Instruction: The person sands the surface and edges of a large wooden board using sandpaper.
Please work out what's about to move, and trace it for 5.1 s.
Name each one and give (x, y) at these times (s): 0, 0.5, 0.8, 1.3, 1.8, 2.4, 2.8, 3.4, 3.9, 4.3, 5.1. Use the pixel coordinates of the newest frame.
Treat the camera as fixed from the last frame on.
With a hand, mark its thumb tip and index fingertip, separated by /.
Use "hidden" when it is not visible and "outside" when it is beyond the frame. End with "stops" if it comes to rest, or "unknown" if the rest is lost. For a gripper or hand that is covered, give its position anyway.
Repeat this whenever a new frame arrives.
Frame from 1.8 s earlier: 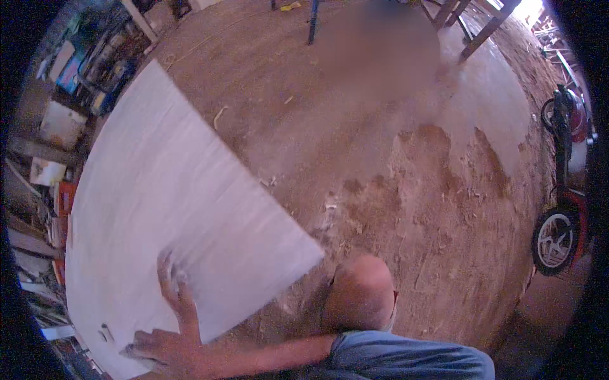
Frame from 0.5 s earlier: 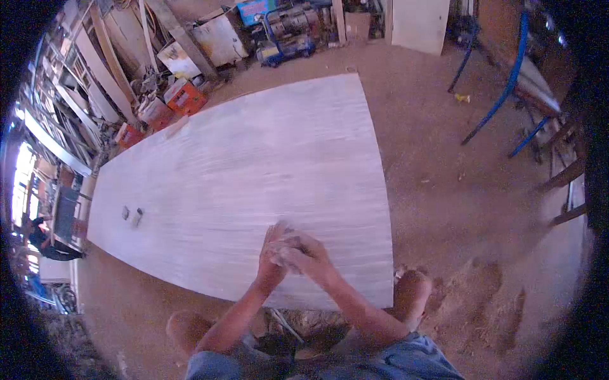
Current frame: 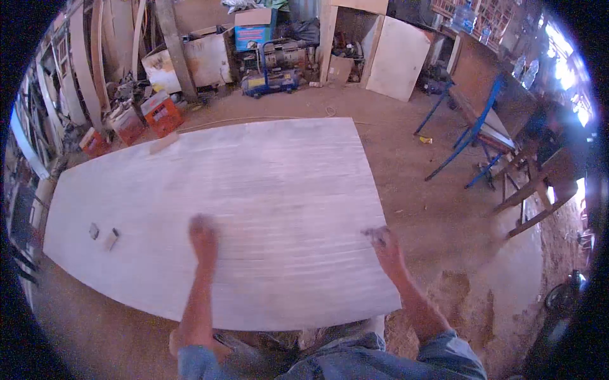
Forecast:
small folded piece of gray sandpaper: (371, 234) (350, 175) (302, 178) (354, 173) (306, 175) (283, 180) (373, 160) (250, 175) (351, 166) (356, 166) (390, 164)
left hand: (214, 232)/(207, 219) (188, 222)/(179, 214) stops
right hand: (372, 237)/(370, 232) (354, 179)/(353, 172) (309, 182)/(303, 174) (355, 179)/(351, 169) (312, 178)/(308, 171) (293, 182)/(288, 176) (377, 165)/(376, 158) (263, 176)/(258, 169) (356, 170)/(353, 162) (354, 170)/(351, 164) (381, 165)/(379, 160)

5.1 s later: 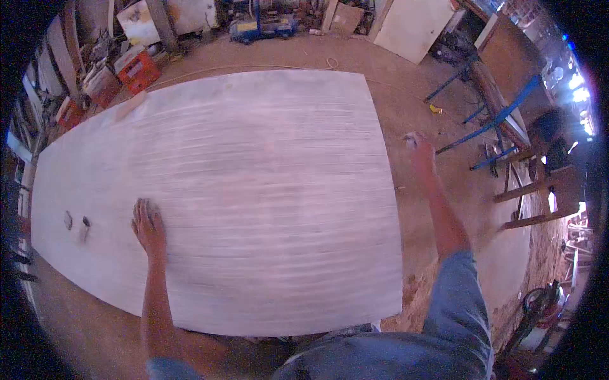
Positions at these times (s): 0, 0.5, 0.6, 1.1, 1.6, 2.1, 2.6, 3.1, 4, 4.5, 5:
small folded piece of gray sandpaper: (410, 142) (281, 132) (228, 133) (357, 129) (390, 134) (369, 125) (236, 127) (246, 126) (252, 125) (272, 122) (392, 120)
right hand: (399, 141)/(397, 134) (292, 136)/(287, 125) (243, 133)/(240, 126) (358, 137)/(355, 125) (382, 140)/(380, 132) (370, 127)/(369, 119) (248, 130)/(242, 121) (258, 127)/(255, 119) (265, 128)/(261, 120) (288, 125)/(282, 118) (395, 122)/(393, 118)

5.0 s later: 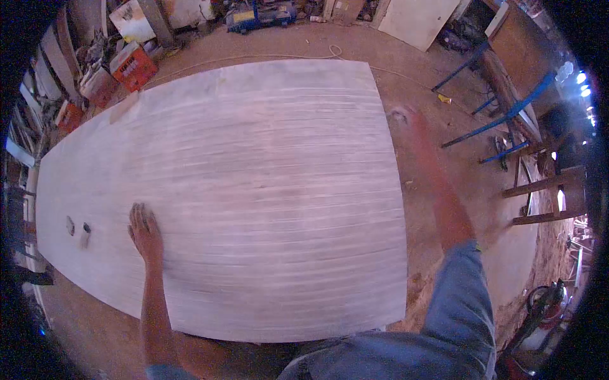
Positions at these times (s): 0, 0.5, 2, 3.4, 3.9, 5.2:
small folded piece of gray sandpaper: (399, 115) (236, 119) (189, 125) (175, 128) (249, 114) (296, 111)
right hand: (402, 118)/(400, 113) (252, 120)/(245, 114) (205, 123)/(198, 118) (187, 129)/(182, 124) (260, 117)/(251, 108) (299, 111)/(292, 103)

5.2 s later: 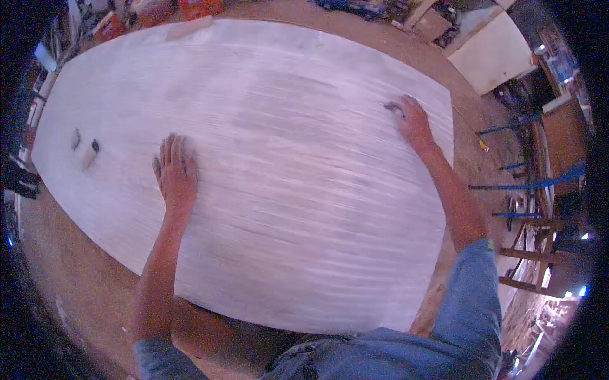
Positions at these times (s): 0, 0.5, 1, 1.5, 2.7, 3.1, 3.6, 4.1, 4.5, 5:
small folded piece of gray sandpaper: (394, 108) (350, 87) (281, 65) (390, 102) (381, 101) (464, 136) (347, 78) (437, 122) (408, 104) (444, 127)
right hand: (397, 110)/(392, 99) (359, 93)/(353, 82) (297, 68)/(294, 63) (391, 104)/(388, 99) (391, 111)/(385, 99) (467, 147)/(467, 137) (364, 89)/(362, 77) (440, 129)/(439, 117) (413, 112)/(412, 105) (444, 128)/(448, 121)

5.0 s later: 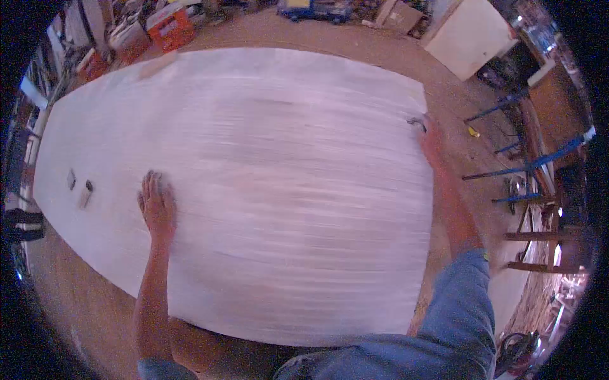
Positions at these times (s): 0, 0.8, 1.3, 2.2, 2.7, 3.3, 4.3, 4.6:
small folded piece of gray sandpaper: (417, 123) (325, 97) (233, 90) (329, 101) (452, 129) (313, 90) (311, 88) (410, 113)
right hand: (417, 123)/(420, 115) (338, 104)/(329, 91) (242, 92)/(240, 87) (346, 107)/(342, 97) (452, 141)/(448, 132) (335, 93)/(331, 85) (323, 93)/(315, 84) (413, 122)/(409, 111)

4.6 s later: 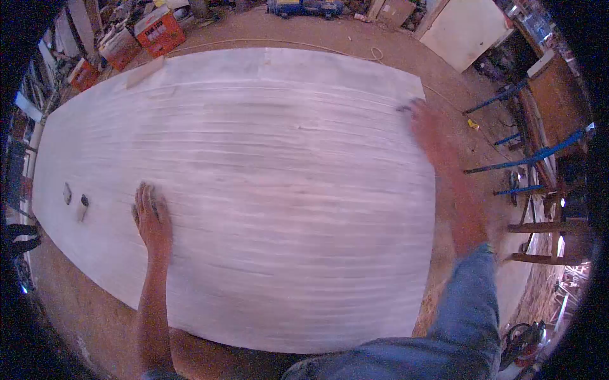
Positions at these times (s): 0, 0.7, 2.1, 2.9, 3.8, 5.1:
small folded piece of gray sandpaper: (405, 108) (443, 118) (413, 102) (393, 95) (294, 83) (194, 78)
right hand: (409, 118)/(404, 106) (445, 121)/(443, 114) (413, 106)/(411, 94) (394, 101)/(388, 90) (297, 84)/(295, 74) (205, 78)/(198, 76)

